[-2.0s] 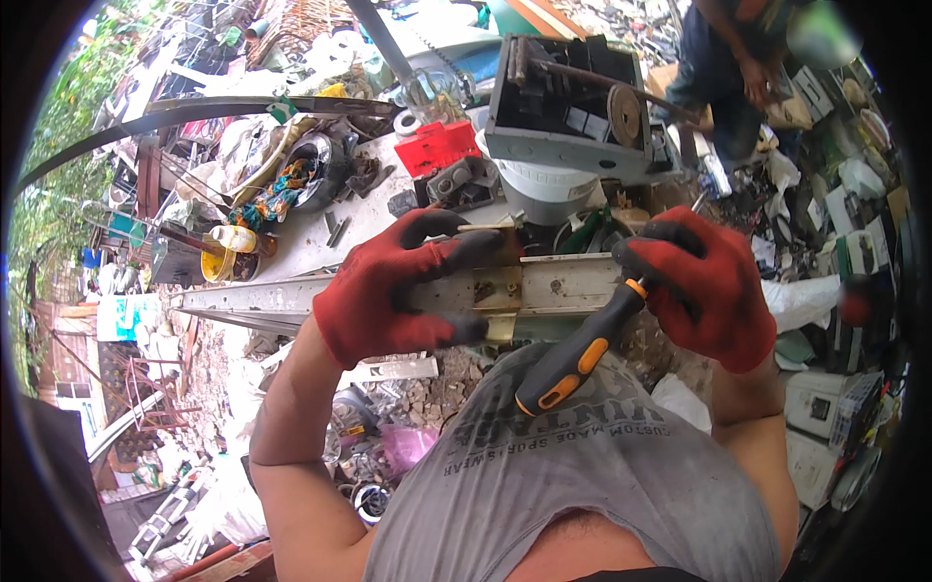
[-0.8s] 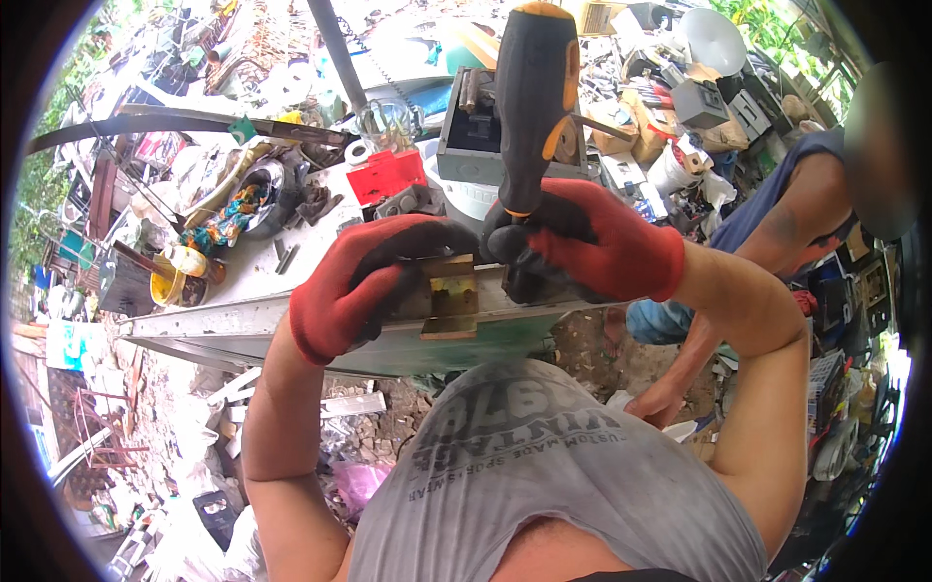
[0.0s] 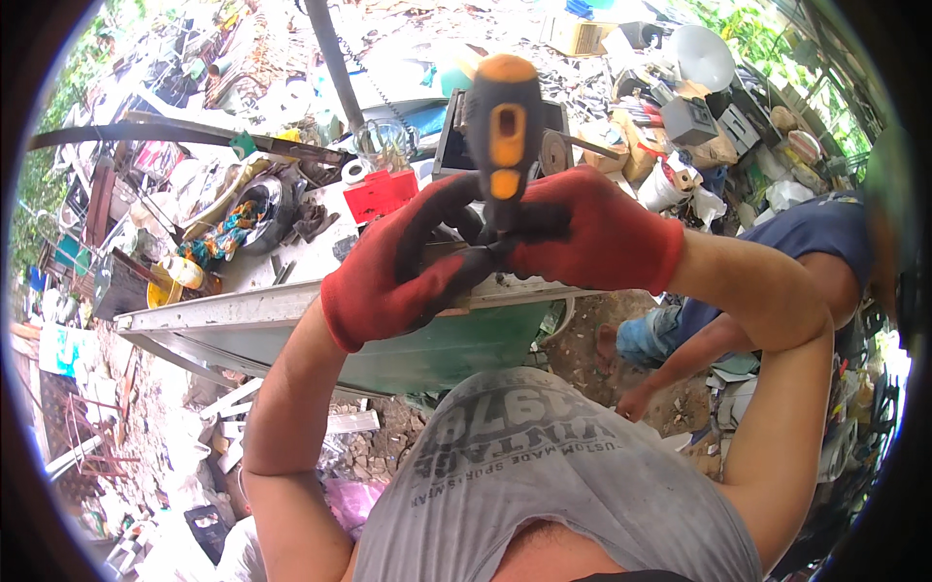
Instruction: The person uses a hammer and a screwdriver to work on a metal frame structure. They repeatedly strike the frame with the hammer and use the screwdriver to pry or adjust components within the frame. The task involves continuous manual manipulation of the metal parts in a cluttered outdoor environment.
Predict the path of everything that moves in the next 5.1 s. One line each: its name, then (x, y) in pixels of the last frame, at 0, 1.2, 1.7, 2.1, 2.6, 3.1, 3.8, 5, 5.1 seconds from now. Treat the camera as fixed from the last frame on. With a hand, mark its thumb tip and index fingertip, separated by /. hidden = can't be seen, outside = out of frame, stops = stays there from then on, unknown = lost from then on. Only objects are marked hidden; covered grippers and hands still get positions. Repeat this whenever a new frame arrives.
black and orange screwdriver: (504, 160) (500, 208) (453, 215) (521, 199) (496, 248) hidden hidden hidden hidden
metal frame with green panel: (400, 349) (425, 351) (409, 366) (419, 353) (400, 367) (411, 331) (432, 331) (428, 378) (422, 376)
left hand: (468, 262)/(482, 192) (485, 274)/(499, 247) (482, 278)/(495, 259) (488, 260)/(498, 245) (486, 280)/(496, 263) (492, 269)/(511, 244) (501, 253)/(516, 237) (474, 312)/(490, 266) (476, 301)/(495, 260)
right hand: (510, 262)/(496, 239) (482, 173)/(488, 133) (357, 104)/(369, 150) (400, 97)/(401, 148) (383, 83)/(387, 159) (465, 29)/(422, 89) (435, 36)/(378, 116) (413, 196)/(416, 247) (568, 169)/(540, 284)

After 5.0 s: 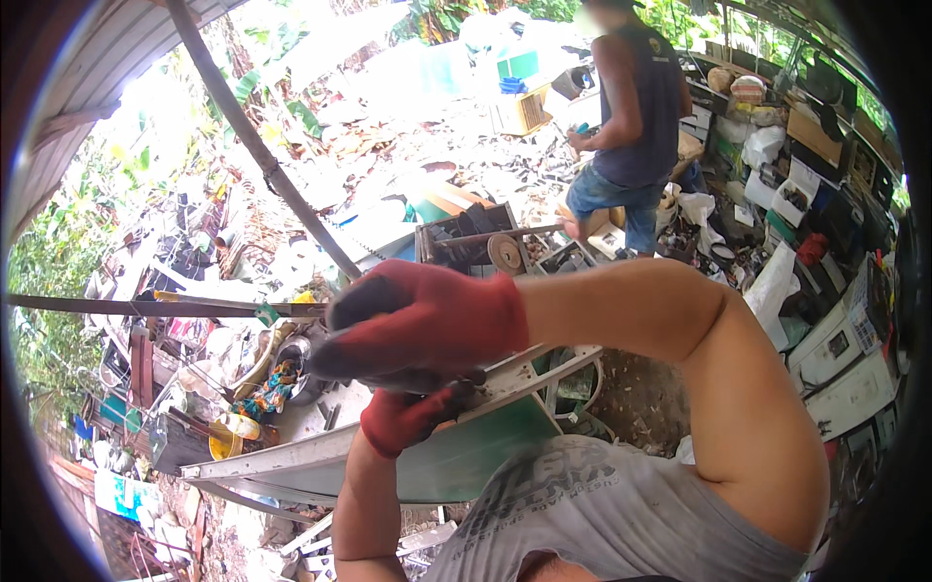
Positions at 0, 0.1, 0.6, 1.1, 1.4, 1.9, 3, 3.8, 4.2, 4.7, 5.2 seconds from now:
black and orange screwdriver: hidden hidden (373, 315) (382, 334) (437, 327) hidden (413, 316) (404, 352) (391, 330) (382, 342) (395, 349)
metal frame with green panel: (430, 458) (426, 458) (430, 457) (432, 457) (441, 441) (444, 442) (414, 434) (419, 436) (405, 452) (408, 449) (413, 440)
left hand: (449, 404)/(454, 367) (450, 396)/(459, 362) (446, 395)/(454, 368) (427, 390)/(424, 360) (450, 391)/(459, 357) (447, 390)/(456, 358) (450, 372)/(458, 345) (450, 372)/(460, 341) (459, 378)/(473, 351) (468, 376)/(479, 351) (461, 374)/(473, 348)
right hand: (323, 352)/(350, 370) (358, 327)/(387, 372) (311, 349)/(359, 354) (339, 369)/(363, 355) (389, 310)/(380, 352) (322, 345)/(375, 375) (383, 319)/(384, 301) (335, 229)/(340, 283) (337, 261)/(349, 293) (339, 264)/(369, 306) (358, 274)/(370, 292)

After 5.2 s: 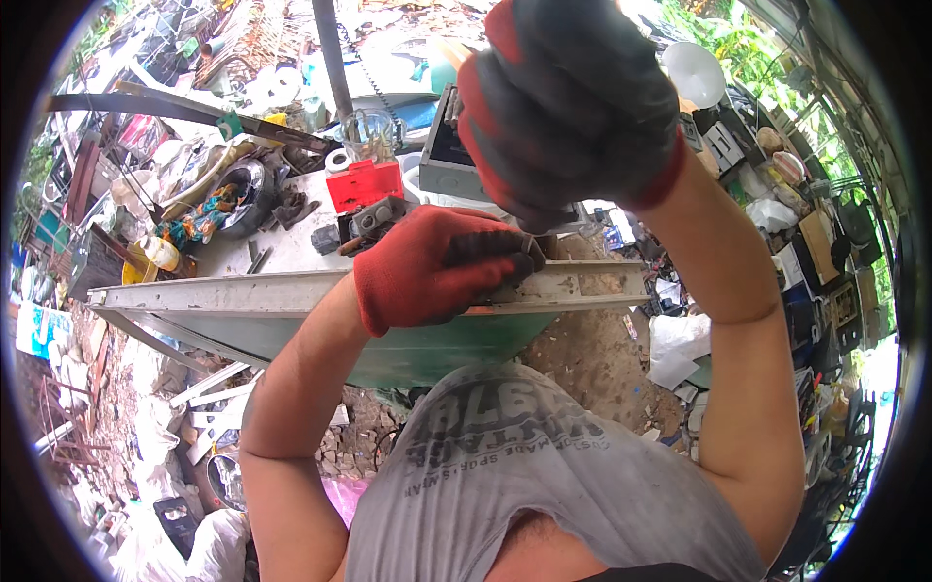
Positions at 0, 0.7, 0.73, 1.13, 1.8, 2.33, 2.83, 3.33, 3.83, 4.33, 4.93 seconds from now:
black and orange screwdriver: (542, 215) (585, 194) (590, 192) (603, 198) (600, 156) (606, 147) (585, 160) (567, 173) (409, 151) (532, 144) (555, 154)
metal frame with green panel: (400, 342) (296, 327) (296, 326) (292, 316) (304, 311) (297, 311) (295, 310) (291, 327) (291, 328) (407, 336) (436, 332)
left hand: (500, 275)/(525, 247) (512, 286)/(525, 272) (516, 283)/(526, 271) (536, 261)/(532, 255) (533, 243)/(532, 240) (528, 242)/(527, 240) (530, 248)/(529, 244) (529, 265)/(527, 260) (490, 240)/(509, 226) (489, 242)/(509, 237) (485, 258)/(500, 247)
right hand: (568, 57)/(539, 98) (631, 212)/(645, 154) (625, 215)/(642, 158) (640, 203)/(632, 160) (632, 151)/(628, 118) (650, 142)/(634, 103) (613, 146)/(587, 118) (582, 125)/(553, 113) (423, 101)/(396, 69) (512, 58)/(470, 35) (546, 94)/(486, 55)

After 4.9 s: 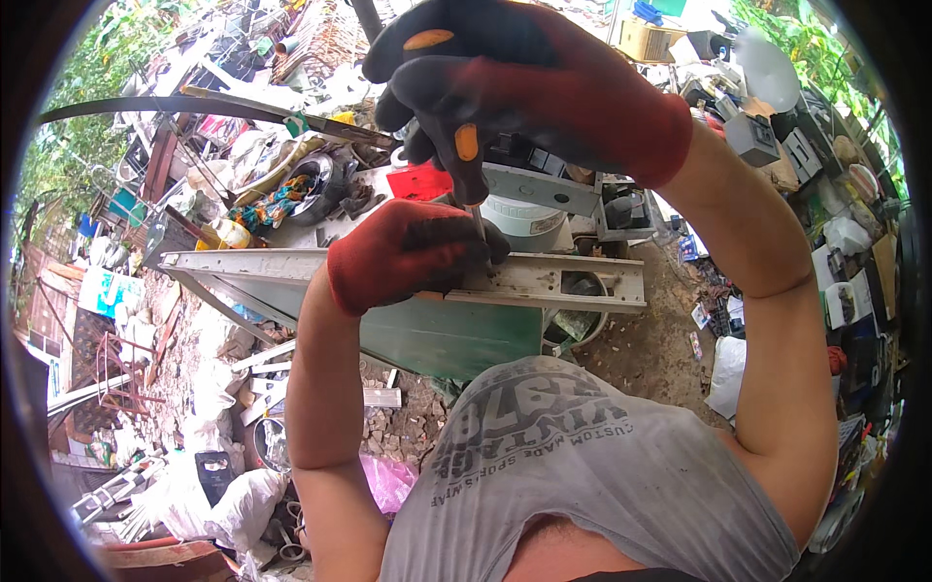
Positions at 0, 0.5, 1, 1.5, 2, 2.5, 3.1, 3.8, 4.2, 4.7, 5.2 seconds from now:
black and orange screwdriver: (463, 153) (460, 237) (444, 240) (453, 188) (451, 204) (449, 153) (421, 177) (440, 223) (424, 170) (448, 160) (449, 159)
metal frame with green panel: (415, 320) (387, 340) (396, 355) (411, 342) (421, 331) (426, 331) (415, 339) (410, 337) (414, 326) (419, 319) (419, 315)
left hand: (467, 255)/(489, 246) (464, 264)/(482, 241) (478, 286)/(482, 269) (493, 277)/(491, 264) (481, 270)/(501, 239) (482, 262)/(492, 246) (484, 266)/(487, 247) (487, 264)/(489, 246) (493, 255)/(493, 240) (498, 241)/(499, 226) (501, 236)/(500, 222)
right hand: (428, 98)/(384, 74) (425, 31)/(467, 138) outside/(442, 143) (433, 97)/(391, 113) (390, 73)/(369, 113) (349, 6)/(346, 105) outside/(330, 90) (362, 47)/(347, 123) (379, 32)/(324, 73) outside/(422, 54) outside/(409, 66)

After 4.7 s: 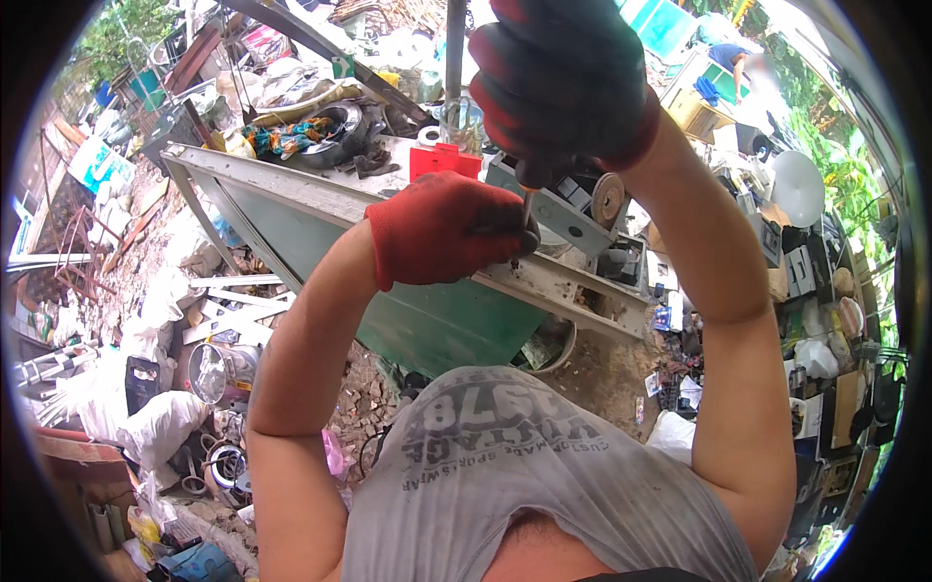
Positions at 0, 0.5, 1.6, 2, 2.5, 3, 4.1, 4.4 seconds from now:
black and orange screwdriver: (536, 163) (540, 162) (508, 159) (508, 162) (510, 159) (525, 156) (539, 162) (545, 185)
metal frame with green panel: (415, 303) (415, 299) (404, 309) (404, 310) (395, 313) (403, 312) (408, 316) (417, 316)
left hand: (519, 253)/(522, 239) (523, 249)/(524, 235) (515, 254)/(510, 241) (516, 251)/(514, 234) (504, 259)/(498, 244) (514, 257)/(511, 240) (518, 253)/(513, 239) (522, 258)/(522, 236)
right hand: outside/(558, 54) outside/(543, 59) (458, 27)/(482, 73) (430, 99)/(523, 76) (475, 139)/(577, 97) (575, 138)/(527, 112) (502, 141)/(597, 99) (532, 126)/(540, 101)

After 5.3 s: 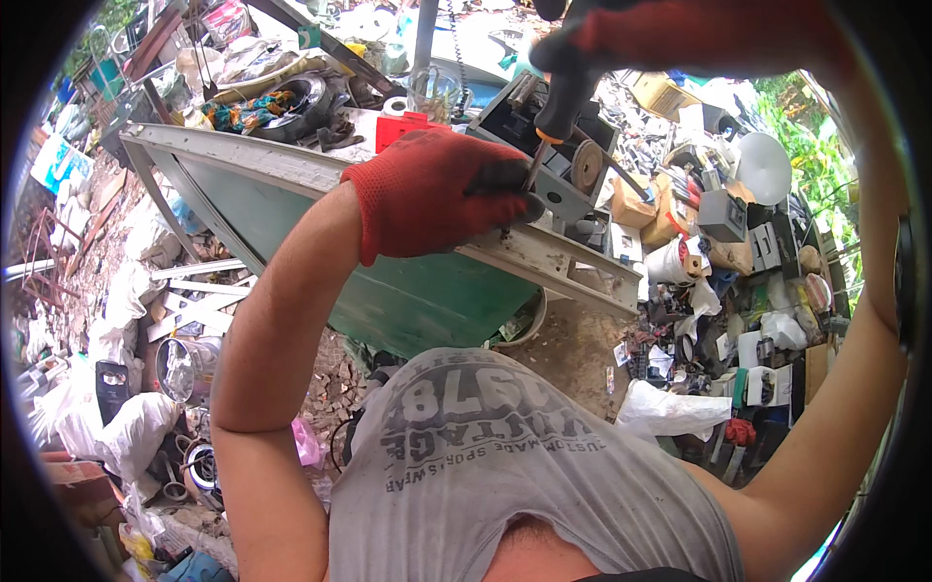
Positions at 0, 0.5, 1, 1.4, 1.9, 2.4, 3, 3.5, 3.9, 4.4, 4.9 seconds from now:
black and orange screwdriver: (565, 99) (553, 91) (557, 89) (547, 94) (580, 83) (573, 91) (592, 88) (632, 65) (686, 207) (595, 210) (603, 205)
metal frame with green panel: (393, 279) (395, 277) (395, 277) (389, 280) (402, 274) (404, 278) (406, 271) (400, 265) (473, 272) (491, 257) (477, 259)
left hand: (522, 213)/(508, 201) (503, 211)/(503, 201) (500, 209)/(503, 197) (498, 216)/(506, 202) (511, 197)/(518, 186) (518, 203)/(515, 198) (484, 222)/(489, 212) (473, 219)/(481, 210) (480, 226)/(490, 216) (470, 233)/(482, 223) (466, 217)/(499, 205)
right hand: (612, 51)/(608, 65) (585, 62)/(551, 40) (582, 55)/(547, 44) (591, 97)/(540, 54) (600, 28)/(596, 60) (626, 63)/(578, 43) (665, 77)/(634, 85) (702, 25)/outside (676, 242)/(677, 201) (578, 258)/(590, 211) (600, 258)/(610, 207)

